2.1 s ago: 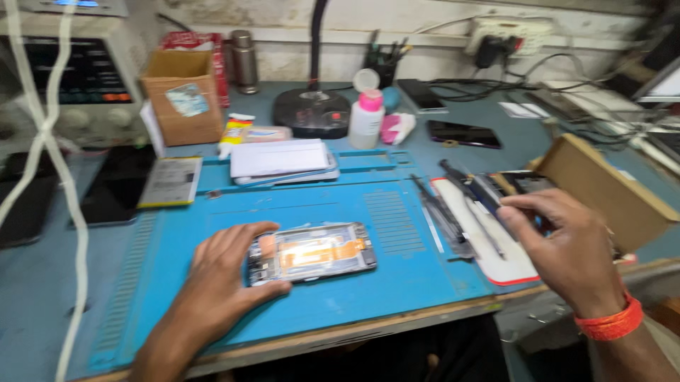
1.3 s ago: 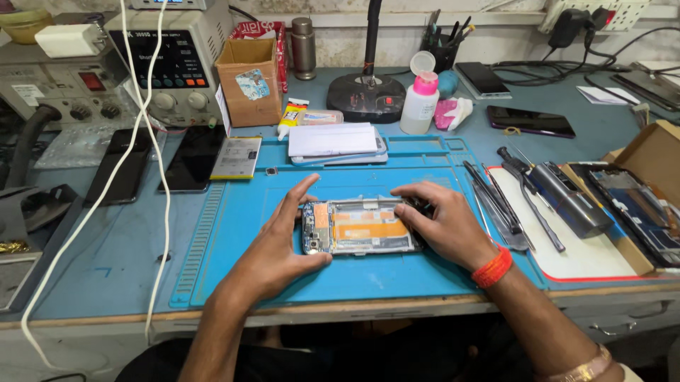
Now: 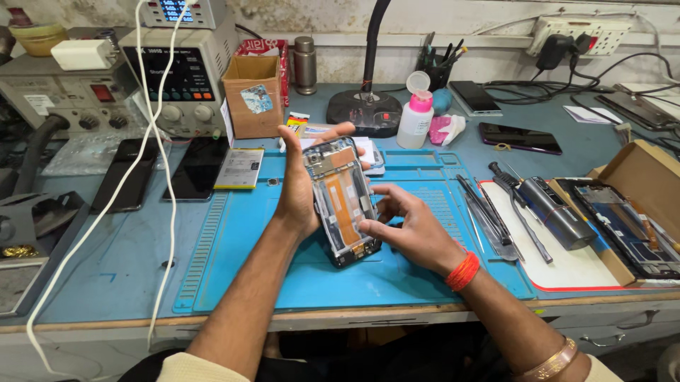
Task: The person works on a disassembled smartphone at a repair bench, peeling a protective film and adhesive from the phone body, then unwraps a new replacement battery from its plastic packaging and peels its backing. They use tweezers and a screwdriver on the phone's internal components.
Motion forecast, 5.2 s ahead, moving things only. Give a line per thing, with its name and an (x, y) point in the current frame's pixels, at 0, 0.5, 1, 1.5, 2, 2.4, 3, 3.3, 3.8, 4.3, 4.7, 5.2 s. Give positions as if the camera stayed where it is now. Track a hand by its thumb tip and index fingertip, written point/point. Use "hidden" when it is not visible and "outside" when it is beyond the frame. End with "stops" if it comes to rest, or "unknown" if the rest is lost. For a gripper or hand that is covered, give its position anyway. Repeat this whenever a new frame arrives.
left hand: (277, 130)/(351, 125) (283, 137)/(357, 126) (286, 139)/(359, 127) (285, 142)/(356, 135) (284, 142)/(337, 136) (284, 145)/(335, 139) (283, 144)/(335, 140) (284, 143)/(337, 138) (296, 141)/(355, 129) stops
right hand: (363, 226)/(364, 197) (357, 184)/(369, 158) (353, 185)/(346, 170) (344, 186)/(353, 176) (369, 256)/(363, 248) (374, 260)/(364, 251) (375, 260)/(368, 251) (372, 249)/(366, 238) (357, 189)/(375, 183) (363, 189)/(385, 196) (363, 189)/(387, 197) (364, 199)/(388, 203)

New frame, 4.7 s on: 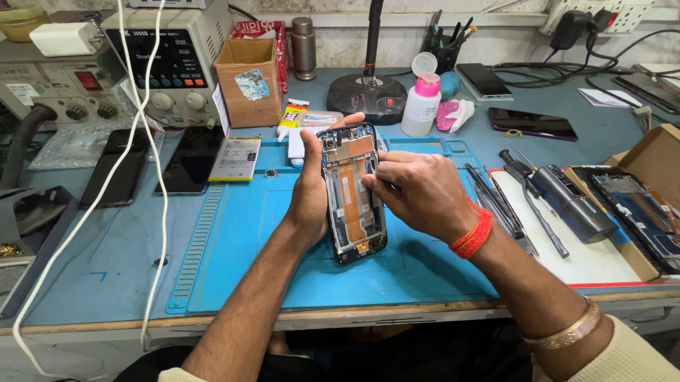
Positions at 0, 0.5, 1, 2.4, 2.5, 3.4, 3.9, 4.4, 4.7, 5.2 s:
disassembled smartphone body: (352, 193) (352, 199) (352, 199) (353, 203) (353, 203) (340, 193) (341, 192) (344, 192) (344, 191) (352, 178)
translucent protective film: (354, 199) (353, 206) (355, 207) (355, 208) (355, 208) (344, 198) (346, 199) (349, 198) (349, 197) (357, 186)
left hand: (298, 131)/(361, 116) (299, 129)/(357, 113) (300, 132)/(358, 115) (304, 136)/(349, 113) (303, 135)/(348, 111) (281, 131)/(324, 101) (290, 138)/(335, 100) (293, 143)/(346, 104) (293, 144)/(344, 102) (313, 165)/(357, 118)
right hand: (366, 180)/(392, 188) (367, 190)/(392, 195) (364, 192)/(387, 195) (364, 199)/(382, 204) (363, 199)/(380, 202) (388, 176)/(384, 175) (362, 220)/(378, 221) (360, 217)/(380, 222) (366, 213)/(375, 216) (369, 202)/(388, 206)

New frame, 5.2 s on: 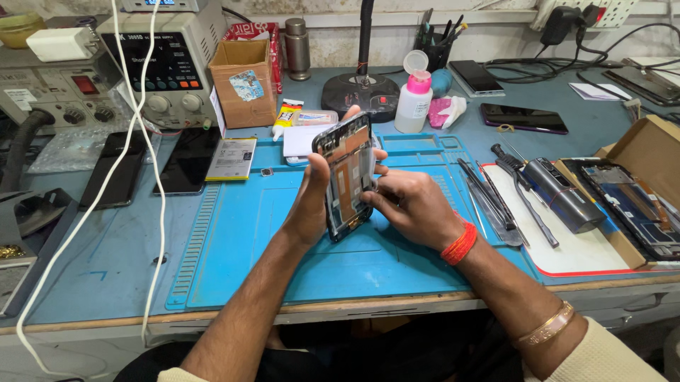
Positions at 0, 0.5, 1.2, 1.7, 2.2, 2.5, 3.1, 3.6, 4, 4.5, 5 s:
disassembled smartphone body: (346, 175) (344, 170) (363, 165) (340, 163) (338, 161) (339, 162) (340, 162) (340, 162) (336, 161) (336, 163) (349, 170)
translucent protective film: (352, 183) (354, 176) (367, 170) (355, 170) (353, 170) (354, 171) (355, 170) (355, 170) (353, 169) (350, 172) (359, 177)
left hand: (306, 162)/(350, 116) (338, 168)/(366, 154) (370, 193)/(361, 122) (340, 167)/(343, 126) (340, 162)/(340, 124) (341, 163)/(341, 123) (342, 163)/(340, 120) (343, 165)/(342, 122) (330, 163)/(336, 124) (309, 157)/(357, 144) (325, 157)/(370, 149)
right hand: (364, 199)/(383, 202) (363, 194)/(384, 203) (362, 202)/(381, 205) (363, 188)/(373, 191) (361, 194)/(371, 193) (362, 194)/(371, 195) (362, 195)/(372, 196) (362, 195)/(375, 196) (363, 195)/(372, 195) (364, 194)/(370, 163) (364, 201)/(374, 143)

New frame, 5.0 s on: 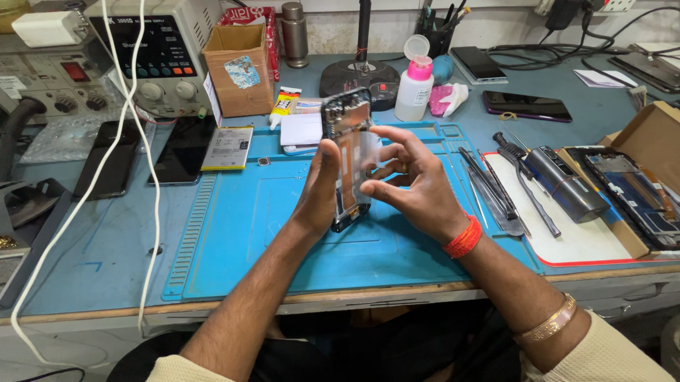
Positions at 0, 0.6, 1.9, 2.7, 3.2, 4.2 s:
disassembled smartphone body: (347, 159) (363, 163) (352, 158) (349, 158) (349, 156) (368, 158)
left hand: (323, 146)/(369, 138) (334, 144)/(374, 130) (319, 132)/(368, 136) (316, 131)/(366, 141) (313, 130)/(368, 140) (338, 133)/(382, 157)
right hand: (363, 191)/(373, 132) (384, 151)/(391, 152) (365, 174)/(367, 171) (370, 177)/(369, 177) (367, 188)/(364, 182) (378, 162)/(393, 163)

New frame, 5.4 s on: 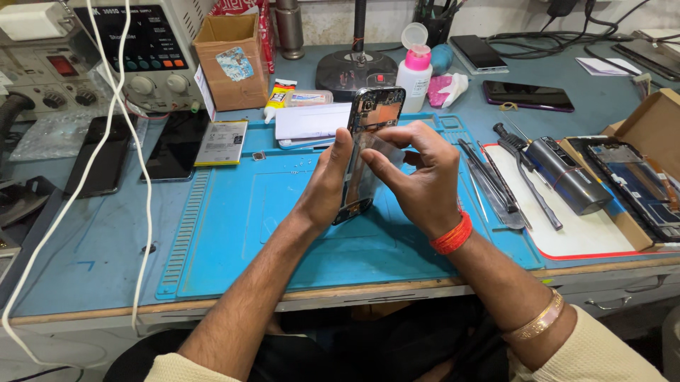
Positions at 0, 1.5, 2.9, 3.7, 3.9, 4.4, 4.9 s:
disassembled smartphone body: (368, 154) (350, 153) (355, 151) (342, 149) (340, 148) (338, 150) (344, 147)
translucent protective film: (363, 168) (342, 155) (350, 160) (342, 172) (341, 175) (338, 185) (347, 165)
left hand: (338, 137)/(382, 143) (314, 121)/(361, 137) (321, 120)/(366, 134) (306, 117)/(360, 129) (301, 116)/(359, 126) (301, 114)/(356, 128) (311, 114)/(366, 128)
right hand: (365, 152)/(379, 137) (357, 171)/(369, 168) (349, 176)/(364, 168) (353, 183)/(366, 181) (359, 187)/(369, 185) (371, 199)/(365, 196) (348, 188)/(354, 156)

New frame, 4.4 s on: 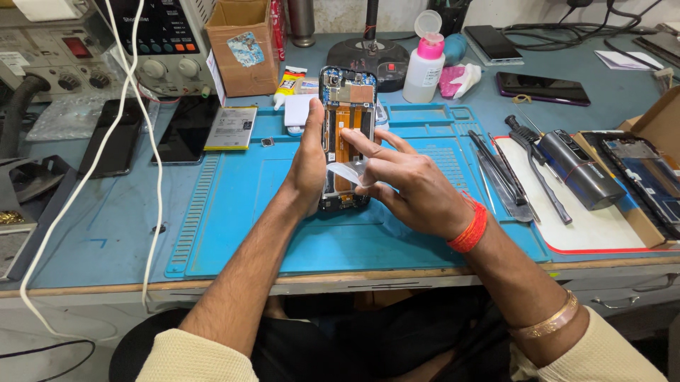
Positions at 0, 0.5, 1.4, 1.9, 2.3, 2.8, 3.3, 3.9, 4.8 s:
translucent protective film: (345, 173) (355, 154) (356, 171) (355, 178) (354, 185) (360, 195) (365, 198) (370, 198) (365, 172)
left hand: (311, 101)/(366, 117) (320, 101)/(375, 118) (313, 101)/(371, 129) (310, 102)/(370, 127) (306, 97)/(368, 119) (308, 100)/(366, 121) (312, 101)/(371, 125) (318, 99)/(377, 116) (327, 102)/(383, 121)
right hand: (378, 189)/(372, 185) (355, 177)/(363, 145) (365, 179)/(360, 165) (367, 185)/(361, 175) (380, 192)/(363, 182) (388, 203)/(371, 197) (399, 204)/(380, 203) (406, 204)/(386, 200) (373, 201)/(365, 146)

